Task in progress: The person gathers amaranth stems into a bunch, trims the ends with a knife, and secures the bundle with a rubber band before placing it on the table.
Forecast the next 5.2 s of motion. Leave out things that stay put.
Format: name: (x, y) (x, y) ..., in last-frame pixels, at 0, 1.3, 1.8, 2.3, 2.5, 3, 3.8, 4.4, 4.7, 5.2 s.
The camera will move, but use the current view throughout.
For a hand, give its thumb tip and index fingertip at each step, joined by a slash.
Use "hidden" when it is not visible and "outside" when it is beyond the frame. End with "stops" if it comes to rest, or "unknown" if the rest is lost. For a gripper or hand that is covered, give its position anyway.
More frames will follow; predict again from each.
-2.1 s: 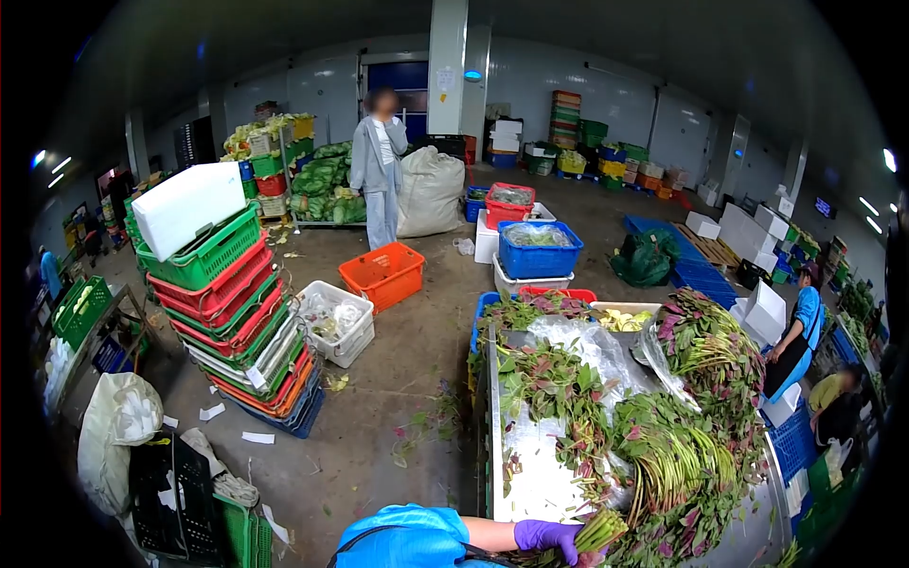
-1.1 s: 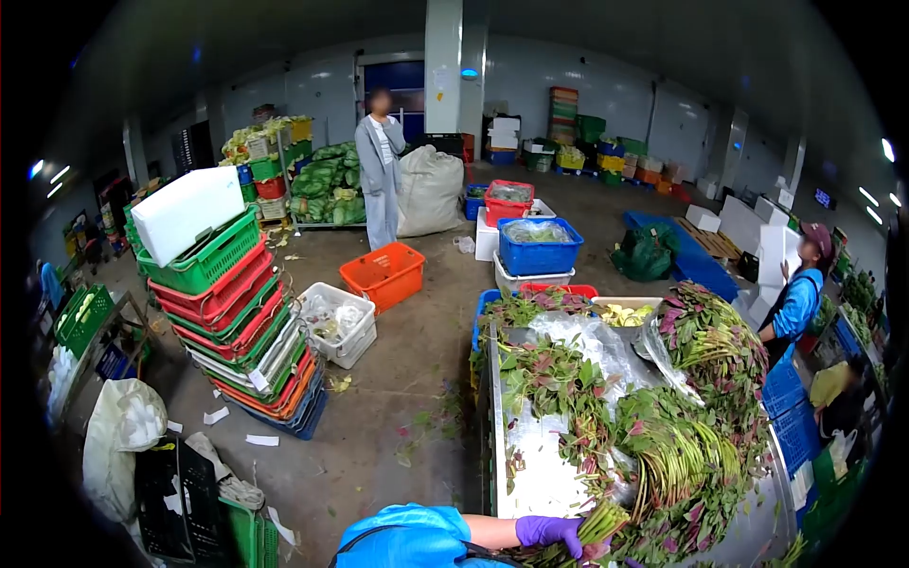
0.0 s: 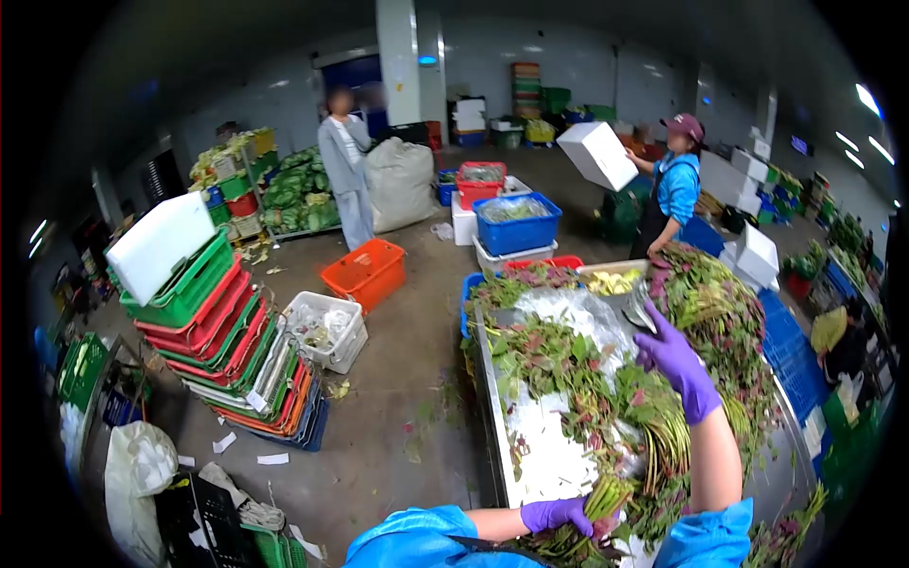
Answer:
bunch of amaranth stems: (584, 524) (590, 515) (602, 503) (587, 511) (567, 529) (577, 520) (590, 482) (545, 542) stops
left hand: (588, 536)/(612, 520) (598, 496)/(622, 485) (604, 481)/(625, 468) (585, 465)/(599, 467) (557, 510)/(565, 511) (575, 529)/(584, 523) (578, 504)/(603, 488) (512, 554)/(549, 553) (506, 557)/(552, 555) (509, 564)/(551, 560)
right hand: (637, 342)/(645, 308) (614, 522)/(611, 511) (628, 514)/(626, 503) (591, 526)/(588, 513) (584, 524)/(582, 514) (589, 521)/(582, 518) (582, 508)/(585, 494) outside (571, 566)/(601, 542) outside/(567, 562)

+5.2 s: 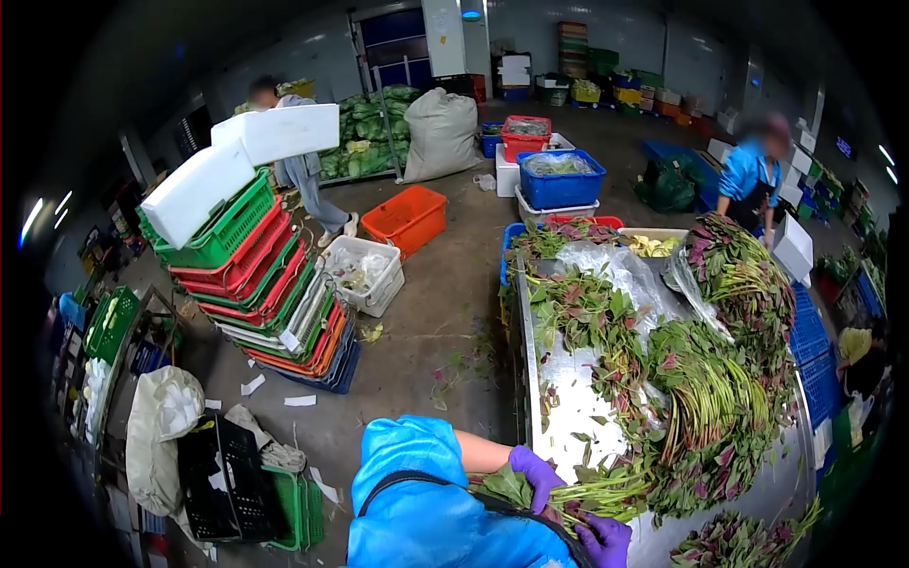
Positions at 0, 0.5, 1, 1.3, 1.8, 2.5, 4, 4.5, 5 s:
bunch of amaranth stems: (565, 497) (562, 500) (562, 499) (559, 501) (554, 498) (546, 496) (581, 508) stops
left hand: (528, 516)/(567, 518) (526, 518)/(565, 521) (521, 516)/(566, 510) (524, 513)/(569, 511) (520, 508)/(564, 506) (519, 508)/(558, 506) (538, 519)/(572, 524) (549, 519)/(584, 517) (545, 516)/(582, 513)
right hand: (582, 530)/(584, 521) (586, 530)/(588, 524) (650, 526)/(661, 513) (638, 515)/(649, 501) (646, 509)/(656, 496) (631, 531)/(623, 517) (601, 525)/(634, 499) (583, 526)/(645, 494) (590, 532)/(626, 488)

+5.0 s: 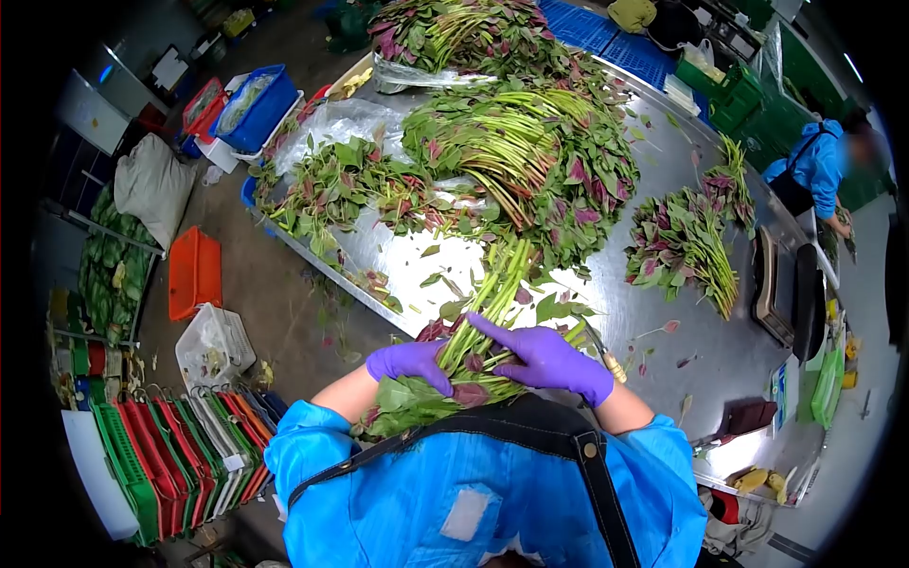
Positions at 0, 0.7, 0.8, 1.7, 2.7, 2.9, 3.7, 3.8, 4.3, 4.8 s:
bunch of amaranth stems: (463, 358) (461, 362) (461, 363) (470, 356) (469, 366) (469, 368) (468, 381) (472, 378) (474, 372) (470, 368)
left hand: (450, 398)/(487, 354) (451, 402)/(486, 358) (450, 403)/(486, 358) (454, 403)/(488, 360) (459, 409)/(497, 374) (459, 409)/(497, 377) (461, 408)/(494, 390) (461, 410)/(492, 390) (463, 397)/(501, 361) (455, 403)/(493, 372)
right hand: (504, 372)/(480, 310) (512, 340)/(506, 279) (546, 309)/(537, 268) (562, 303)/(595, 245) (517, 314)/(528, 246) (536, 288)/(537, 247) (498, 319)/(489, 300) (515, 309)/(505, 297) (542, 319)/(538, 292) (561, 321)/(562, 307)

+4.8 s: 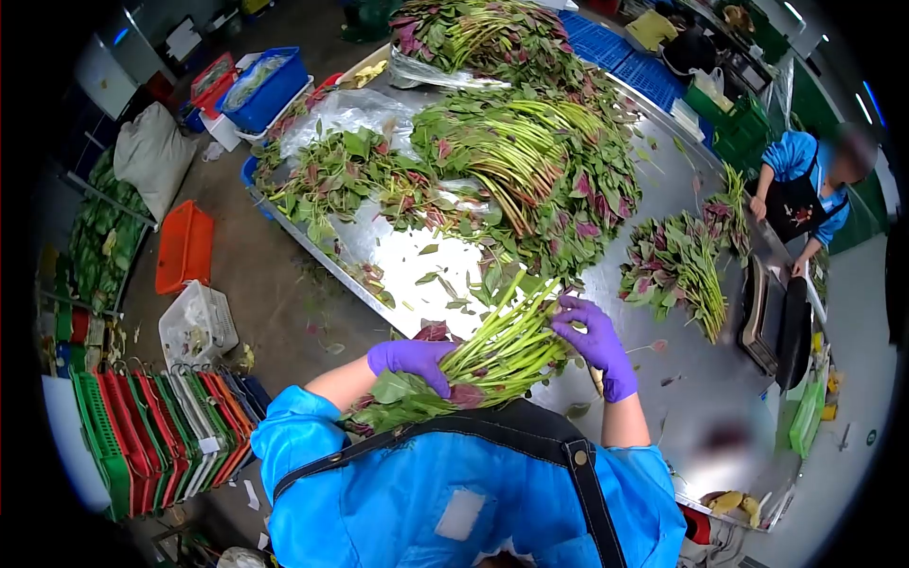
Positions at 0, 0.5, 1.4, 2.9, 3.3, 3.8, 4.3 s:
bunch of amaranth stems: (463, 369) (466, 369) (463, 349) (473, 347) (474, 349) (475, 351) (479, 373)
left hand: (447, 403)/(486, 374) (446, 403)/(488, 372) (430, 385)/(476, 353) unknown
right hand: (556, 330)/(558, 316) (536, 345)/(517, 324) (556, 326)/(562, 292) (520, 372)/(514, 336) (596, 327)/(595, 316) (589, 319)/(588, 297) (600, 290)/(604, 268)

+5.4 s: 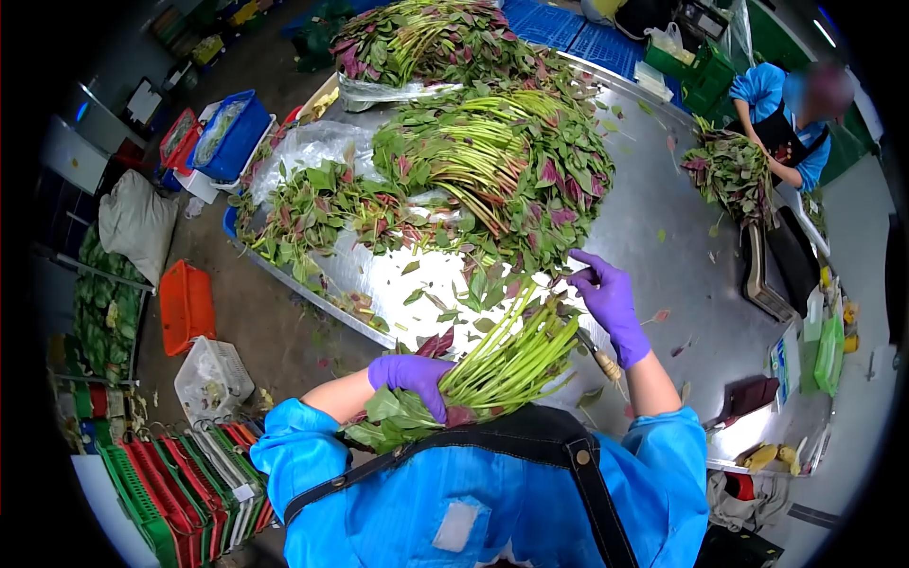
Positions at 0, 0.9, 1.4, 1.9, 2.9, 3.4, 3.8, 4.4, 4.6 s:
bunch of amaranth stems: (473, 381) (470, 381) (466, 385) (470, 396) (425, 311) (423, 309) (405, 278) (416, 297) (420, 308)
left hand: (440, 427)/(485, 400) (441, 427)/(487, 399) (441, 424)/(490, 393) (445, 419)/(492, 410) (436, 362)/(450, 346) (425, 366)/(440, 355) (381, 356)/(388, 339) (430, 354)/(439, 340) (431, 365)/(448, 359)
right hand: (567, 286)/(566, 254) (591, 293)/(591, 251) (538, 337)/(519, 303) (555, 400)/(507, 377) (472, 363)/(464, 341) (471, 358)/(457, 349) (508, 330)/(492, 324) (447, 362)/(439, 355) (443, 376)/(435, 365)

